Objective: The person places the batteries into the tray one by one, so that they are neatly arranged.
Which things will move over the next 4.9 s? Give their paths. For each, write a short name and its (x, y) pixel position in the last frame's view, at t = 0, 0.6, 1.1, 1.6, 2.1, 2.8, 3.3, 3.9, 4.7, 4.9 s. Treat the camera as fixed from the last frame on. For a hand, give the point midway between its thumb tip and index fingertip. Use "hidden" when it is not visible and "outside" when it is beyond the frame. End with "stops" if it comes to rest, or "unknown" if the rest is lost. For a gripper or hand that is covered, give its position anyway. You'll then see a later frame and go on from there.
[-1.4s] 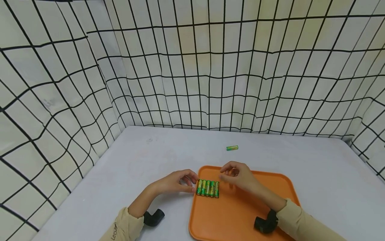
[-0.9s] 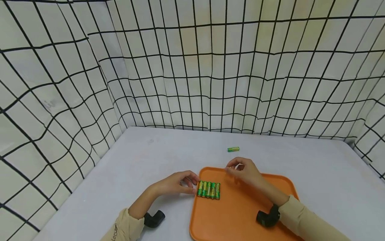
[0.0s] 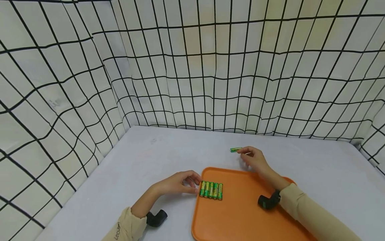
green and yellow battery: (236, 150) (237, 149) (237, 151) (237, 152) (237, 153) (236, 156) (232, 160) (230, 167) (231, 179) (231, 181)
right hand: (232, 153) (232, 149) (229, 151) (230, 152) (231, 153) (231, 156) (227, 161) (226, 167) (226, 179) (226, 180)

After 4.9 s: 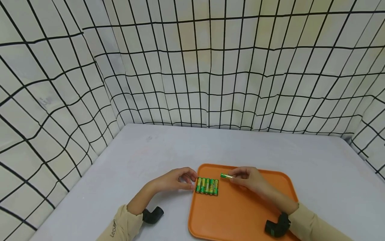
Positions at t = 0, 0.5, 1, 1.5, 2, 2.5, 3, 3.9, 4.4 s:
green and yellow battery: (227, 177) (226, 179) (225, 181) (225, 183) (224, 184) (222, 184) (221, 186) stops
right hand: (222, 176) (221, 179) (220, 180) (220, 183) (218, 185) (214, 182) stops

